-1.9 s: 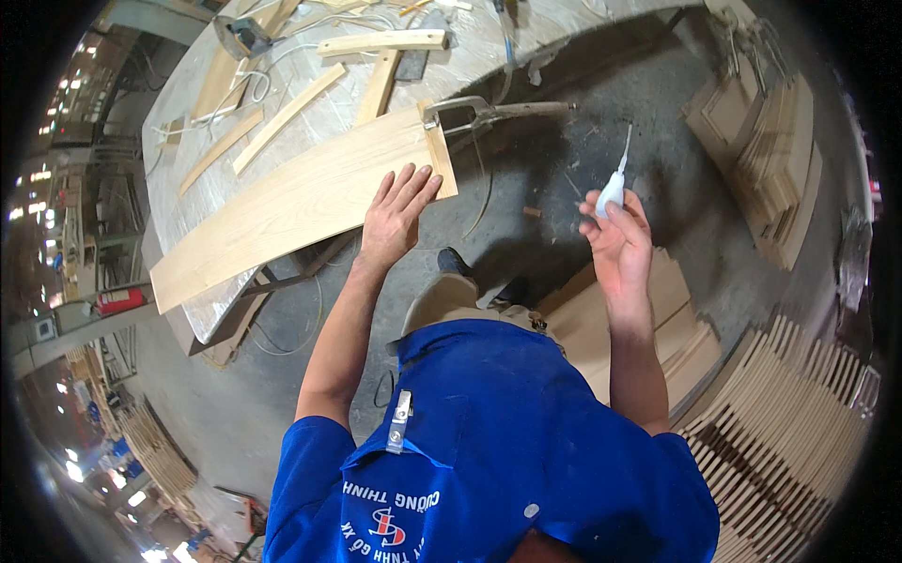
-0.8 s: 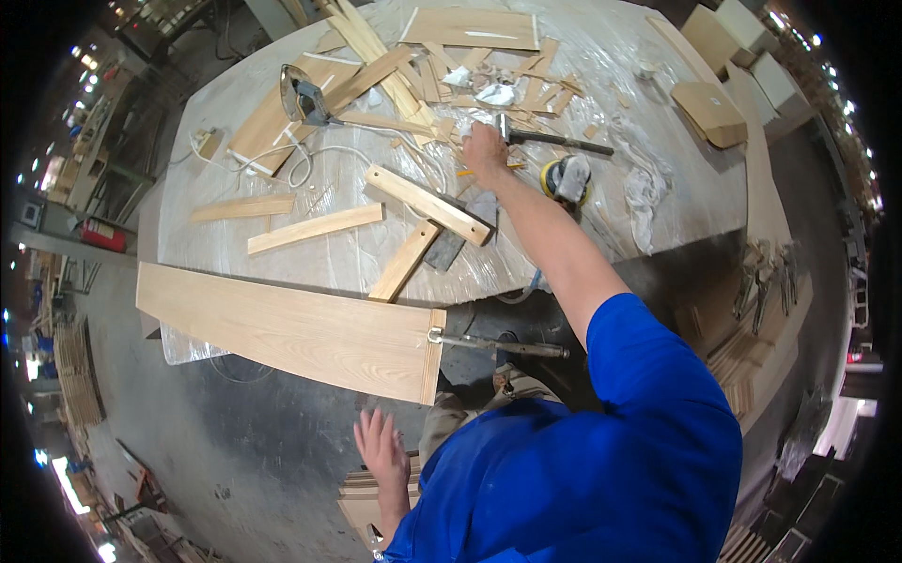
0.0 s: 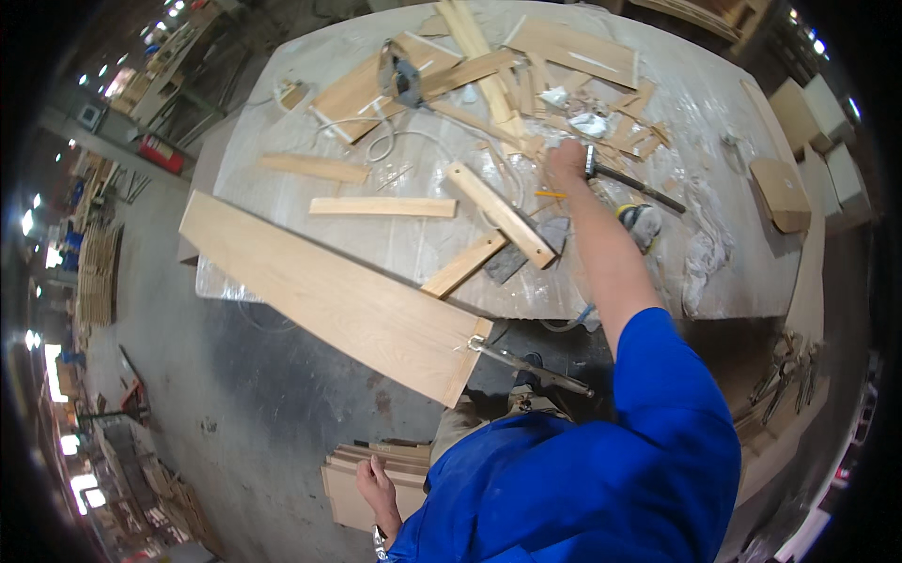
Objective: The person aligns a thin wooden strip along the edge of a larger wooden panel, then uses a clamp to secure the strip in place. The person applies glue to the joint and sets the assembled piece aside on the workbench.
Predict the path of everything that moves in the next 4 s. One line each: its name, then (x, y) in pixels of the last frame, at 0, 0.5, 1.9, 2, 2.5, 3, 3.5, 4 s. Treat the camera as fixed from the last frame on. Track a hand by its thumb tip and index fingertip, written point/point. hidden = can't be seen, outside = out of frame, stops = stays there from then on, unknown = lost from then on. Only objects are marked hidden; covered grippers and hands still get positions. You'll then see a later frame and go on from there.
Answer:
long wooden panel with clamped strip: (327, 296) (327, 296) (327, 296) (327, 296) (340, 288) (351, 280) (340, 272) (329, 247)
left hand: (374, 458)/(378, 471) (376, 457)/(377, 470) (305, 395)/(300, 389) (279, 356)/(282, 353) (261, 307)/(271, 310) (264, 295)/(276, 294) (278, 284)/(287, 281) (341, 388)/(344, 383)
right hand: (554, 149)/(560, 149) (552, 147)/(568, 143) (499, 440)/(502, 439) (477, 426)/(487, 420) (454, 368)/(455, 366) (452, 356)/(455, 352) (457, 368)/(459, 363) (465, 429)/(467, 429)

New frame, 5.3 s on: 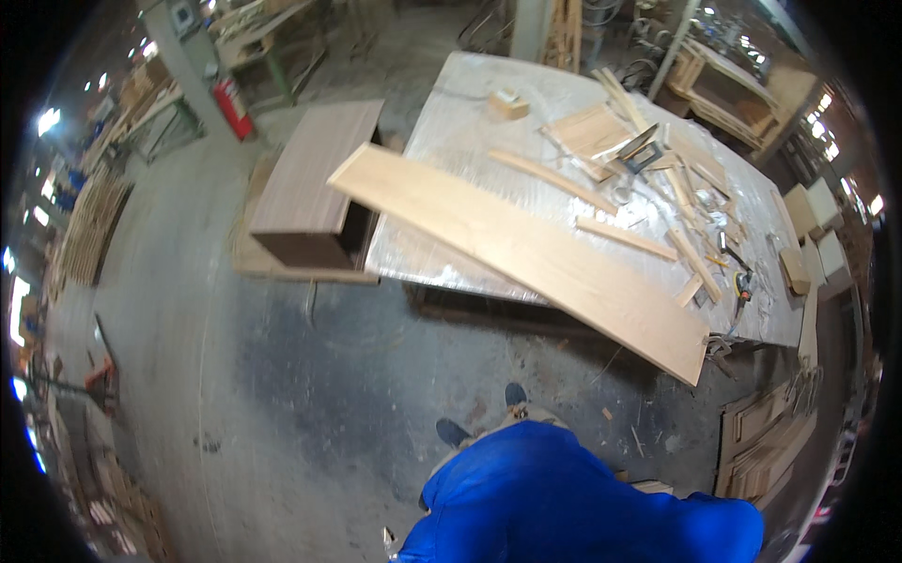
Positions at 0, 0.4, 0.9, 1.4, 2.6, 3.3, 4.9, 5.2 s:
left hand: (423, 504)/(419, 502) (412, 471)/(412, 472) (484, 444)/(490, 438) (483, 453)/(491, 442) (438, 456)/(443, 452) (437, 463)/(429, 463) (381, 495)/(377, 507) (370, 501)/(368, 514)
right hand: (583, 474)/(583, 472) (569, 458)/(565, 451) (525, 446)/(522, 441) (511, 441)/(509, 439) (535, 443)/(539, 430) (508, 379)/(516, 372) (502, 392)/(507, 392) (508, 423)/(512, 423)

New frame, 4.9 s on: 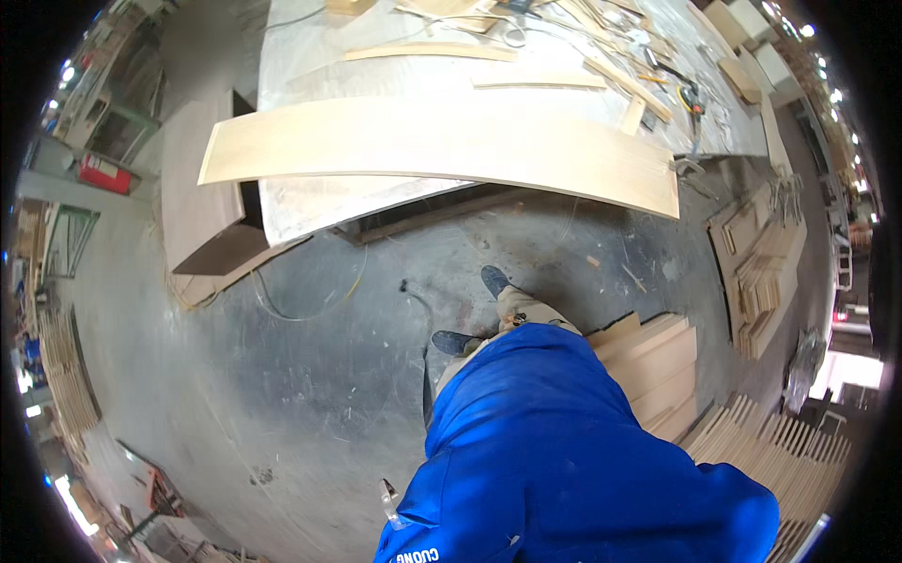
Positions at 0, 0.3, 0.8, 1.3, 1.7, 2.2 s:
black pouch with strap and cable: hidden (418, 472) (371, 488) (233, 349) (356, 10) (404, 18)
left hand: (411, 452)/(415, 464) (404, 465)/(409, 477) (348, 492)/(345, 508) (121, 264)/(137, 330) outside outside
right hand: (475, 288)/(481, 285) (496, 317)/(501, 315) (602, 346)/(607, 343) (401, 274)/(377, 183) (335, 46)/(354, 13) (374, 11)/(381, 21)

